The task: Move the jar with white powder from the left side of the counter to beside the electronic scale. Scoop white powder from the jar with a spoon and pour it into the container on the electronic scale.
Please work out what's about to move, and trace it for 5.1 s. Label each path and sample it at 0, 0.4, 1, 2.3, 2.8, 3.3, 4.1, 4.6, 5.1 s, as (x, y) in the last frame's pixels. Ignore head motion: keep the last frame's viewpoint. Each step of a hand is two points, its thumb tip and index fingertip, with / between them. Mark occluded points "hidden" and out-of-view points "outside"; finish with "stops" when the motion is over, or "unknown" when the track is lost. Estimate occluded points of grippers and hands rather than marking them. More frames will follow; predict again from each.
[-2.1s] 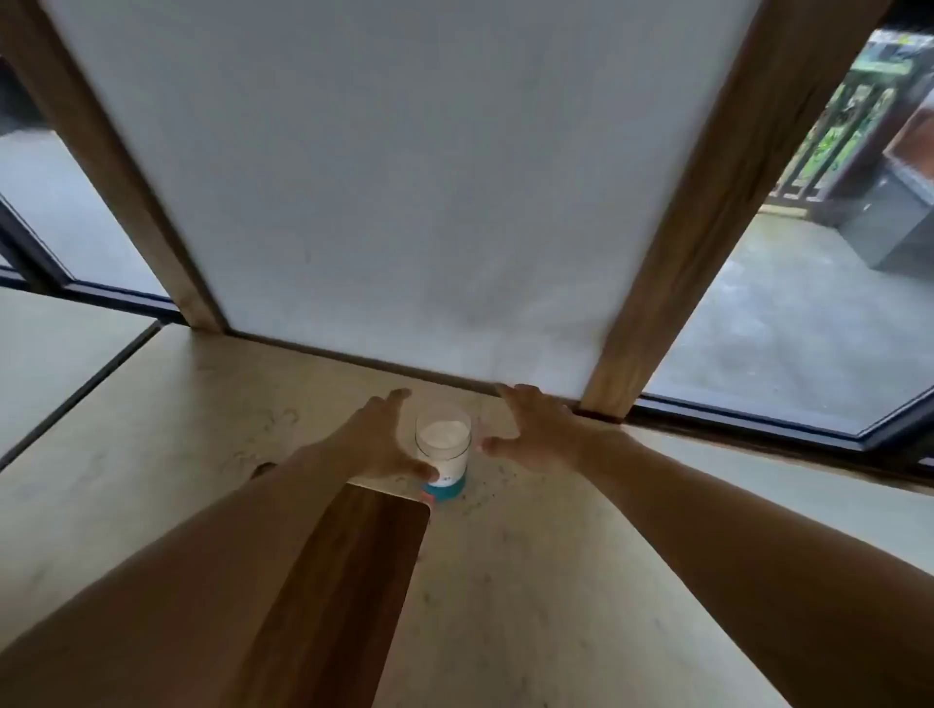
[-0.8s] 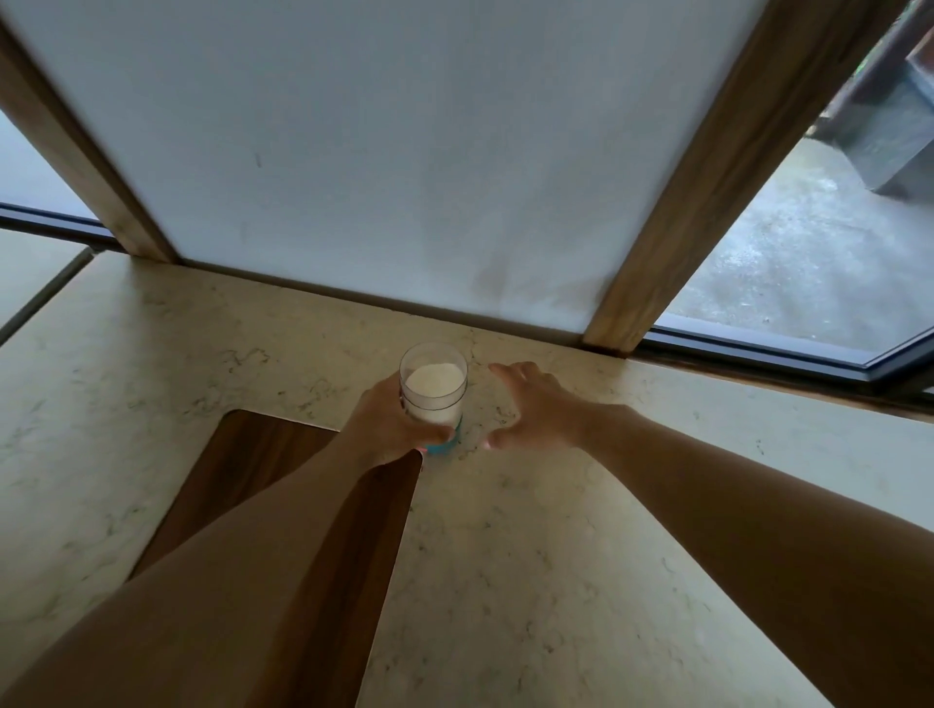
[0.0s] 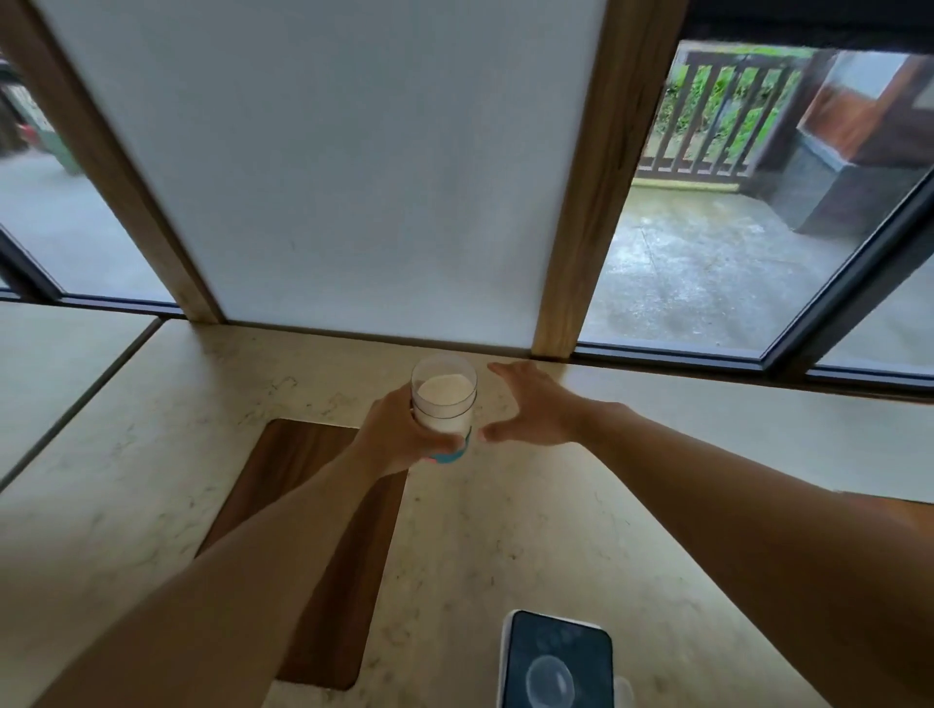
clear powder jar with teal base: (444, 407) (475, 472) (513, 559) (478, 675) (473, 679) (471, 647) (485, 665) (486, 674) (486, 683)
small white spoon: hidden outside outside outside outside (663, 628) (540, 688) (532, 691) outside
left hand: (465, 446)/(444, 387) (499, 519)/(476, 439) (538, 614)/(512, 522) outside/(470, 633) outside/(468, 638) outside/(456, 618) outside/(470, 622) outside/(471, 627) outside/(471, 636)
right hand: (478, 437)/(490, 363) (510, 508)/(531, 414) (566, 594)/(589, 490) outside outside (664, 672)/(662, 677) (572, 671)/(578, 667) (558, 673)/(578, 693) (554, 681)/outside

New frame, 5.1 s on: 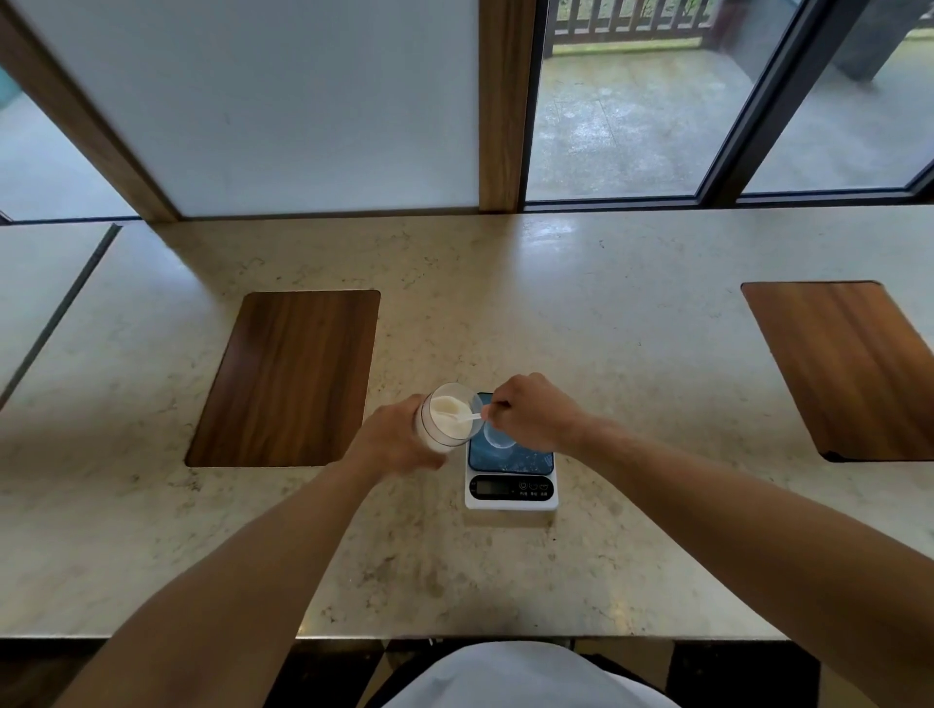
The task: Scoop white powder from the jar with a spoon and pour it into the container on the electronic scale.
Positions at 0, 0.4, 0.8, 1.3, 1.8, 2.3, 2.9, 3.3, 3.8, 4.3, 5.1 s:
clear powder jar with teal base: (447, 419) (451, 420) (452, 414) (447, 415) (417, 424) (416, 434) (419, 439) (419, 437) (424, 433) (430, 431) (445, 428)
small white spoon: (470, 418) (475, 416) (485, 408) (493, 395) (515, 399) (527, 431) (521, 429) (523, 424) (525, 423) (525, 416) (470, 416)
left hand: (453, 461)/(435, 399) (459, 462)/(441, 402) (463, 457)/(443, 400) (463, 452)/(443, 403) (435, 455)/(409, 414) (432, 468)/(410, 423) (432, 472)/(408, 426) (431, 471)/(411, 425) (438, 468)/(414, 420) (443, 468)/(422, 423) (459, 459)/(435, 414)
right hand: (493, 401)/(496, 426) (496, 404)/(508, 429) (507, 395)/(515, 421) (521, 386)/(530, 413) (545, 392)/(552, 420) (554, 423)/(560, 452) (544, 419)/(551, 447) (545, 416)/(554, 443) (546, 414)/(559, 437) (545, 419)/(556, 431) (499, 414)/(509, 421)

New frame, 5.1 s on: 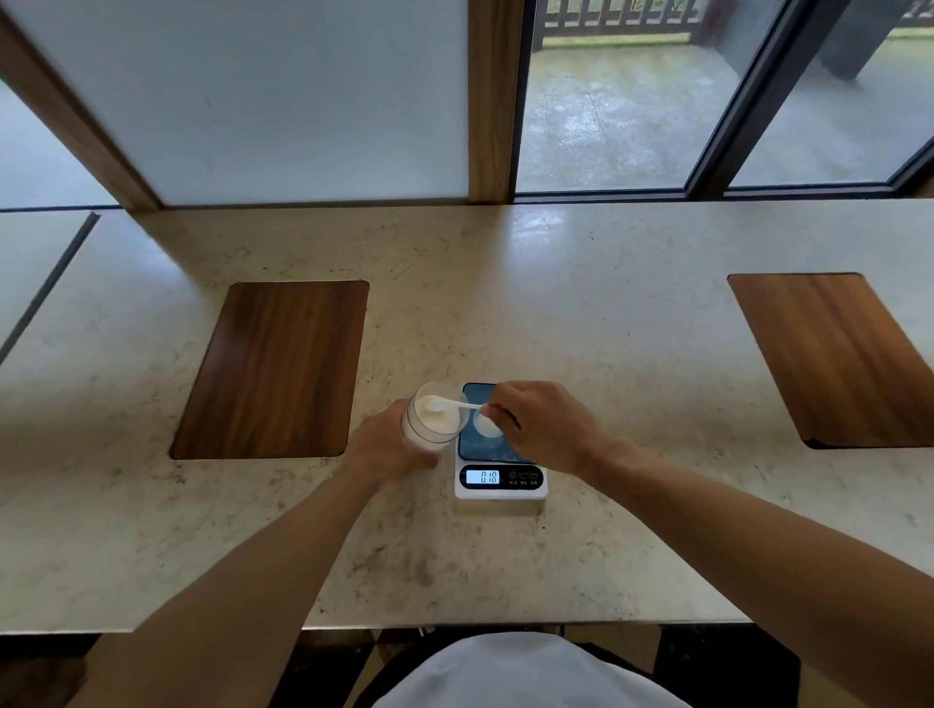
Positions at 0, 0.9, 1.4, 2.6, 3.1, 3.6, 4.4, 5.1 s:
clear powder jar with teal base: (435, 418) (443, 423) (442, 420) (423, 421) (418, 423) (415, 420) (422, 414) (418, 388)
small white spoon: (460, 404) (469, 425) (469, 421) (510, 402) (517, 416) (515, 416) (518, 402) (498, 361)
left hand: (449, 449)/(425, 404) (452, 460)/(428, 400) (456, 455)/(433, 401) (437, 456)/(415, 415) (428, 458)/(408, 416) (428, 455)/(406, 414) (440, 449)/(410, 408) (439, 417)/(408, 380)
right hand: (489, 402)/(499, 409) (491, 412)/(499, 434) (491, 411)/(491, 430) (538, 392)/(538, 415) (542, 408)/(541, 431) (537, 406)/(542, 428) (541, 401)/(549, 415) (522, 374)/(511, 388)

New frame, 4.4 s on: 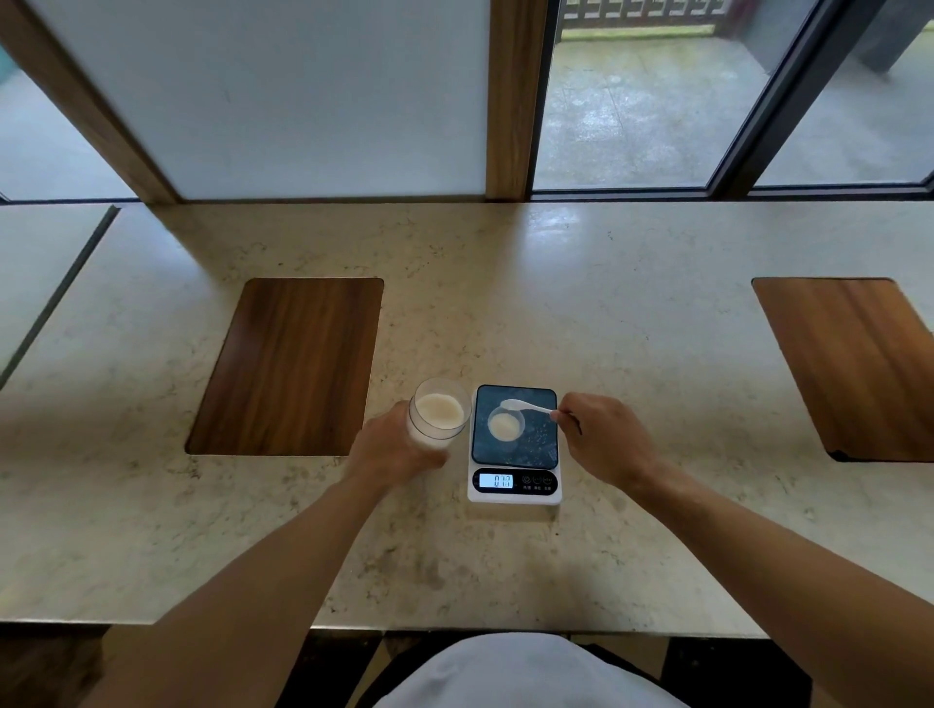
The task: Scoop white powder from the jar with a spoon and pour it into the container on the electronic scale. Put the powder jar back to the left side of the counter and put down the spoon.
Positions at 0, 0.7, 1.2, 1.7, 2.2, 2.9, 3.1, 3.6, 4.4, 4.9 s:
clear powder jar with teal base: (436, 416) (432, 389) (408, 334) (378, 274) (369, 226) stops
small white spoon: (534, 407) (514, 364) (469, 312) (425, 268) (421, 249) (424, 247) (428, 247) (452, 265) (553, 381) (581, 450)
left hand: (454, 452)/(424, 409) (453, 420)/(422, 381) (431, 362)/(404, 334) (401, 297)/(372, 265) (391, 247)/(361, 222) (391, 239)/(360, 219) (389, 245)/(349, 219) (400, 278)/(360, 247) (463, 424)/(429, 377) (477, 479)/(446, 435)
right hand: (558, 407)/(566, 421) (539, 378)/(527, 392) (486, 331)/(479, 337) (434, 285)/(434, 287) (428, 261)/(426, 264) (432, 264)/(427, 262) (435, 263)/(431, 263) (456, 283)/(456, 289) (558, 404)/(560, 405) (579, 476)/(579, 482)

